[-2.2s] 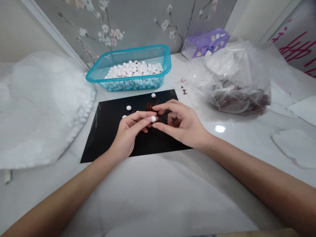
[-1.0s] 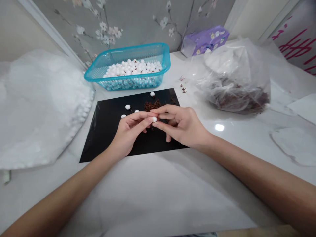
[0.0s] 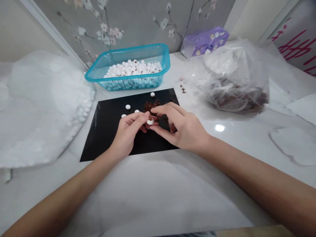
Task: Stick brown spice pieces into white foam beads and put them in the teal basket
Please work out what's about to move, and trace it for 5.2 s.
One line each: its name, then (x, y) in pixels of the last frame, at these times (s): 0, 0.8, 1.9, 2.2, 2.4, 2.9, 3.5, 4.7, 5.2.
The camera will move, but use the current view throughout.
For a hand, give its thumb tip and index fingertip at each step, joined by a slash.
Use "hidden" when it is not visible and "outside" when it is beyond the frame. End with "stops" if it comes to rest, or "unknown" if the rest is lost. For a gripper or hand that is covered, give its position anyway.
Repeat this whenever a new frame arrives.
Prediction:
white foam bead: (150, 122) (150, 121) (129, 103) (126, 112) hidden hidden hidden hidden hidden
white foam bead: (137, 111) (137, 111) (137, 111) (137, 111) (137, 111) (137, 113) (129, 105) hidden hidden
white foam bead: hidden (133, 116) (133, 116) (133, 116) (133, 116) (129, 114) (119, 108) hidden hidden
white foam bead: hidden (129, 120) (129, 120) (129, 120) (129, 120) (126, 118) (115, 112) hidden hidden
left hand: (149, 113)/(151, 122) (148, 112)/(153, 131) (130, 105)/(132, 103) (124, 111)/(128, 109) (140, 121)/(138, 107) (136, 118)/(136, 115) (129, 110)/(129, 109) (150, 95)/(150, 97) (119, 49)/(114, 30)
right hand: (155, 127)/(152, 114) (157, 126)/(152, 121) (158, 121)/(159, 112) (160, 116)/(159, 117) (158, 119)/(158, 120) (158, 123)/(155, 126) (156, 124)/(153, 127) (153, 126)/(150, 130) (156, 131)/(151, 134)

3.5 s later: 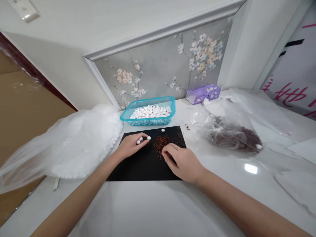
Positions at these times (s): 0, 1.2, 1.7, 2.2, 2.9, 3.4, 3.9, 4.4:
handful of white foam beads: hidden hidden hidden hidden hidden (72, 132) (77, 137) (80, 144)
left hand: (148, 141)/(148, 139) (164, 130)/(164, 131) (147, 106)/(145, 97) unknown
right hand: (166, 154)/(164, 156) (164, 155)/(161, 158) (165, 159)/(162, 162) (165, 160)/(163, 161) (165, 159)/(163, 161) (166, 159)/(164, 161) (167, 158)/(165, 160) outside

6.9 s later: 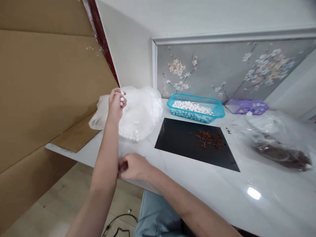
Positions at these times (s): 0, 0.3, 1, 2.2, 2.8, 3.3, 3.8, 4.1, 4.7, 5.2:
handful of white foam beads: (122, 99) (124, 100) (184, 125) hidden hidden hidden hidden hidden hidden hidden
white foam bead: hidden (125, 165) (186, 130) (190, 129) stops
white foam bead: hidden hidden hidden (184, 125) (188, 125) (205, 131) stops
left hand: (124, 96)/(119, 93) (126, 94)/(122, 91) (183, 127)/(187, 121) (183, 127)/(182, 125) (190, 126)/(189, 125) (206, 133)/(204, 132) (206, 131)/(206, 130) (206, 132)/(206, 130) (204, 129)/(205, 129) (205, 129)/(205, 129)
right hand: (118, 177)/(119, 173) (126, 169)/(128, 164) (193, 128)/(193, 126) (202, 125)/(201, 124) (199, 128)/(194, 125) (208, 129)/(213, 132) (212, 134)/(218, 138) (211, 133)/(217, 139) (208, 135)/(218, 140) (208, 134)/(217, 139)

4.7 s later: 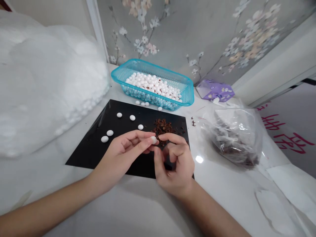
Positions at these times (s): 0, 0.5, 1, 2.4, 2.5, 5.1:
right hand: (158, 150)/(169, 166) (158, 149)/(168, 166) (158, 149)/(167, 166) (95, 184)/(96, 165) (65, 223)/(68, 200) unknown

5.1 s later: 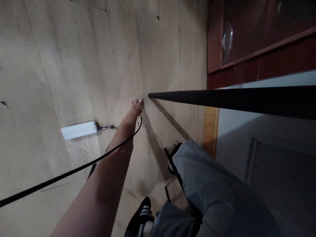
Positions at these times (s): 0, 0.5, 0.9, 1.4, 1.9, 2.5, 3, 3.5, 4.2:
white foam bead: (140, 101) (163, 128) outside hidden hidden hidden hidden hidden hidden
left hand: (145, 110)/(145, 104) (124, 124)/(126, 121) (104, 186)/(108, 184) unknown

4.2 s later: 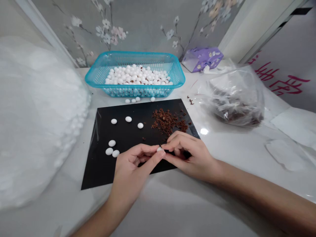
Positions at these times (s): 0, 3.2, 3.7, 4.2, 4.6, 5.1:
white foam bead: (160, 151) hidden (159, 143) (156, 64) hidden hidden

